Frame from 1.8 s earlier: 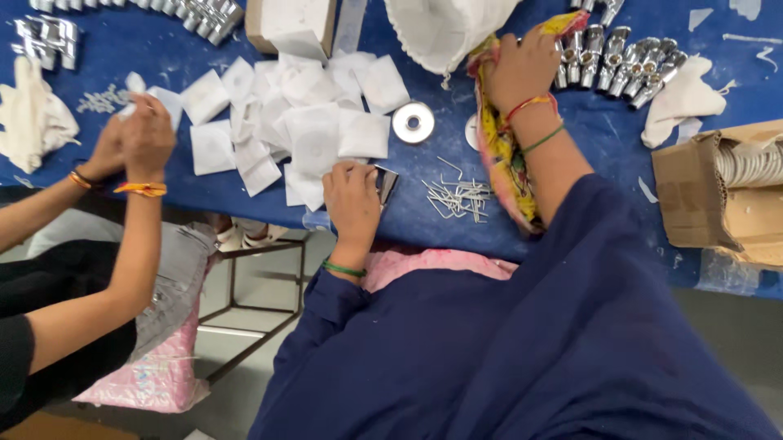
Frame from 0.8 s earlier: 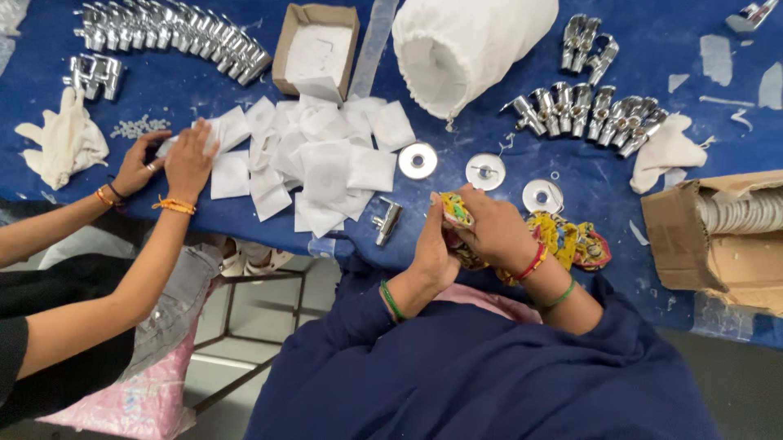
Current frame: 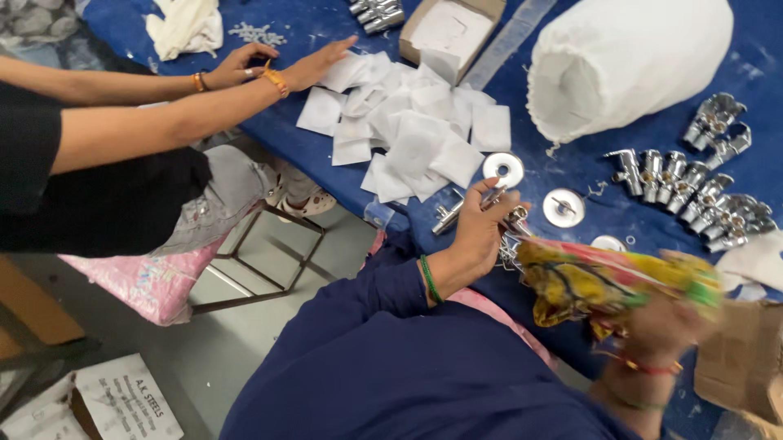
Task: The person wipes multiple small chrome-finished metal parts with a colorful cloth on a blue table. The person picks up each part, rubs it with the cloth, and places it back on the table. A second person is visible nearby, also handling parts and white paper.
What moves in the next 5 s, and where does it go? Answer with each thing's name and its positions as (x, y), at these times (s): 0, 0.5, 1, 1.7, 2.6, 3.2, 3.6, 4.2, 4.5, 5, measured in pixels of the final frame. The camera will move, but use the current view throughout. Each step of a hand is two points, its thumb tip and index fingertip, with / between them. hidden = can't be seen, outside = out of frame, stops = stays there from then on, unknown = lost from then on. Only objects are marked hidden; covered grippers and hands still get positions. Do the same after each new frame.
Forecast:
colorful yellow patterned cloth: (599, 284) (592, 275) (605, 283) (601, 260) (603, 284) (597, 285) (581, 288) (570, 264) stops
chrome angle valve: (508, 218) (553, 251) (558, 247) (548, 247) (543, 240) (526, 239) (541, 229) (550, 296) (546, 289) (538, 277)
left hand: (510, 195)/(499, 181) (552, 252)/(555, 224) (567, 237)/(582, 247) (558, 247)/(572, 221) (523, 206)/(568, 224) (497, 205)/(553, 241) (531, 225)/(551, 236) (538, 311)/(545, 303) (554, 309)/(561, 295) (542, 317)/(541, 309)
right hand: (674, 277)/(681, 260) (557, 274)/(561, 254) (563, 247)/(562, 234) (585, 243)/(578, 248) (549, 278)/(541, 267) (525, 263)/(516, 277) (526, 277)/(517, 270) (564, 265)/(552, 242) (537, 274)/(532, 259) (529, 273)/(523, 258)

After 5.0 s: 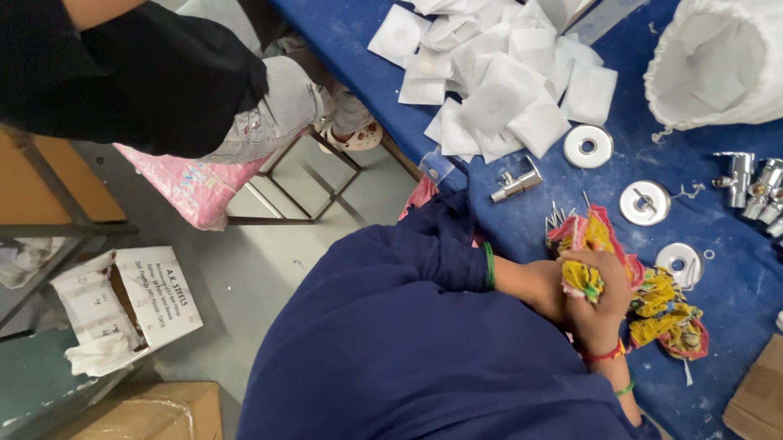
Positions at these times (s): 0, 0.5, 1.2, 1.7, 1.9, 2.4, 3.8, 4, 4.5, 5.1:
colorful yellow patterned cloth: (621, 271) (640, 295) (631, 298) (642, 298) (645, 300) (641, 283) (686, 304) (650, 280) (687, 292) (687, 311)
chrome angle valve: (583, 281) (580, 267) (553, 207) (584, 214) stops
chrome angle valve: (763, 187) (763, 187) hidden hidden hidden hidden (645, 235) (600, 200) (619, 222) (613, 210)
left hand: (567, 317)/(567, 309) (576, 284)/(561, 283) (535, 221)/(541, 203) (558, 210)/(569, 206) (582, 254)/(594, 252) (577, 271)/(586, 267) (591, 182)/(599, 207) (588, 162)/(588, 186) (608, 194)/(620, 189) (622, 233)/(633, 216)
right hand: (574, 274)/(573, 257) (601, 251)/(608, 244) (600, 254)/(604, 247) (635, 276)/(683, 270) (700, 320)/(704, 323) (763, 236)/(747, 234) (654, 278)/(680, 252) (685, 292)/(705, 269) (723, 308)/(766, 292) (652, 244)/(638, 237)

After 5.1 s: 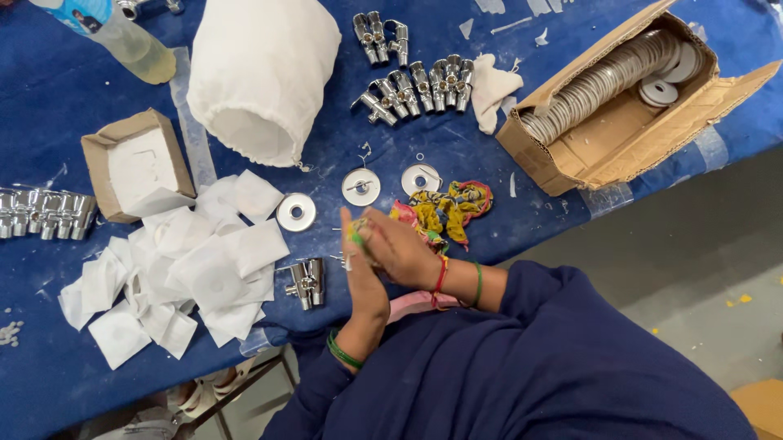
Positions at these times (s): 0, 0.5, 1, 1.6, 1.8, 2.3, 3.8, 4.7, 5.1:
colorful yellow patterned cloth: (428, 218) (418, 240) (402, 225) (411, 221) (401, 227) (407, 226) (401, 245) (377, 227) (393, 235)
chrome angle valve: (326, 248) (314, 252) (352, 243) (361, 254) (345, 251) (351, 241) (350, 236) (385, 257) (401, 267)
left hand: (350, 243)/(352, 213) (317, 241)/(323, 225) (316, 234)/(330, 204) (334, 253)/(339, 214) (319, 253)/(331, 215) (335, 244)/(337, 209) (379, 241)/(373, 230) (439, 282)/(434, 267) (421, 275)/(410, 276)
right hand: (362, 231)/(361, 228) (402, 211)/(396, 206) (419, 204)/(405, 185) (362, 230)/(355, 233) (361, 261)/(344, 233) (373, 249)/(361, 238) (400, 231)/(394, 223) (390, 260)/(375, 259) (402, 215)/(392, 211)

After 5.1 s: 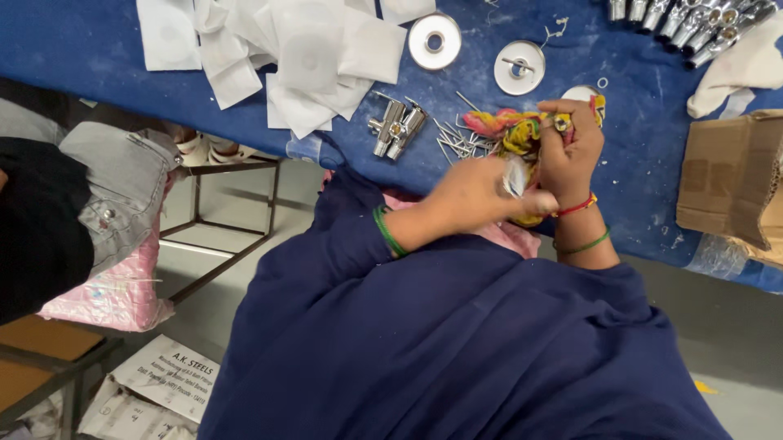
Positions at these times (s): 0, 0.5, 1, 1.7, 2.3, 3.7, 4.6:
colorful yellow patterned cloth: (520, 137) (519, 154) (557, 150) (613, 84) (634, 132) (552, 148) (565, 140)
chrome angle valve: (514, 178) (445, 147) (427, 134) (419, 125) stops
chrome angle valve: hidden hidden hidden outside (528, 86) (498, 125) (535, 112)
left hand: (524, 200)/(502, 191) (443, 162)/(438, 141) (421, 139)/(418, 118) (434, 126)/(435, 109) (495, 65)/(515, 54) (442, 94)/(471, 67) (504, 114)/(515, 99)
right hand: (548, 121)/(543, 110) (563, 109)/(562, 98) (664, 106)/(660, 94) outside (513, 101)/(526, 44) (497, 116)/(474, 95) (514, 136)/(484, 142)

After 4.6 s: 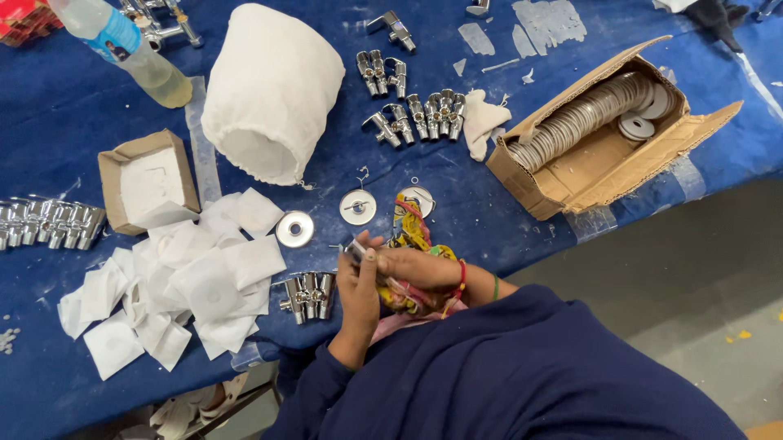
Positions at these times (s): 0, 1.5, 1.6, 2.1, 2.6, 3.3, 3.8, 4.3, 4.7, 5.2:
colorful yellow patterned cloth: (412, 244) (411, 244) (413, 238) (403, 246) (410, 245) (411, 250) (411, 250) (408, 250) (404, 242) (369, 196)
chrome angle valve: (358, 251) hidden (410, 300) (341, 320) (366, 325) (328, 295) stops
left hand: (362, 254)/(367, 240) (426, 300)/(419, 270) (427, 303)/(419, 284) (322, 299)/(354, 306) (363, 337)/(360, 318) (340, 309)/(332, 301) (341, 302)/(325, 303) (331, 300)/(311, 296) (335, 303)/(307, 295) (349, 294)/(325, 286)
right hand: (378, 262)/(365, 277) (367, 300)/(360, 295) (371, 268)/(365, 265) (391, 213)/(394, 211) (404, 209)/(404, 210) (407, 211)/(409, 215) (408, 210)/(410, 215) (401, 212)/(402, 213) (373, 179)/(374, 176) (224, 257)/(222, 245)

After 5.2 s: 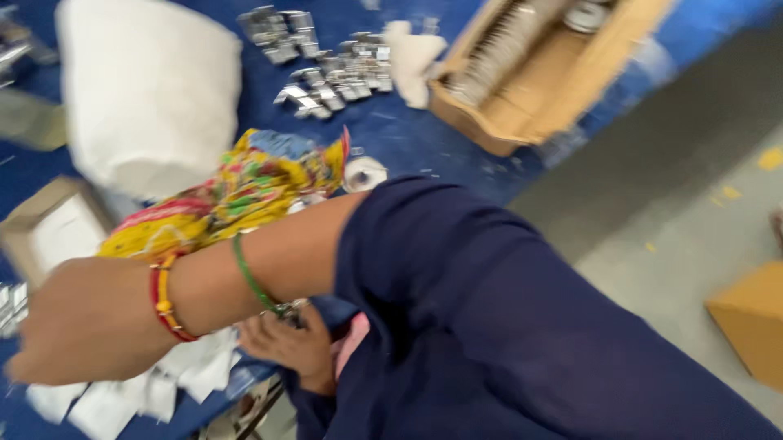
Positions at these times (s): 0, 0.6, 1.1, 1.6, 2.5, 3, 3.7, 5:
colorful yellow patterned cloth: (239, 196) (135, 299) (293, 116) (306, 142) (235, 159) (302, 203) (322, 206) (319, 209)
chrome angle valve: (243, 80) (243, 80) (243, 80) (250, 105) (271, 183) (321, 238) (312, 242) (261, 298)
left hand: (283, 299)/(251, 305) (260, 314)/(227, 322) (260, 312)/(231, 319) (262, 311)/(237, 314) (253, 278)/(248, 259) (315, 244)/(327, 220) (304, 253)/(295, 226) (221, 334)/(218, 272)
right hand: (88, 363)/(78, 350) (140, 312)/(101, 297) (299, 55)/(277, 50) (206, 67)/(210, 56) (260, 161)/(250, 164) (309, 259)/(275, 225) (305, 232)/(292, 231) (270, 292)/(279, 285)

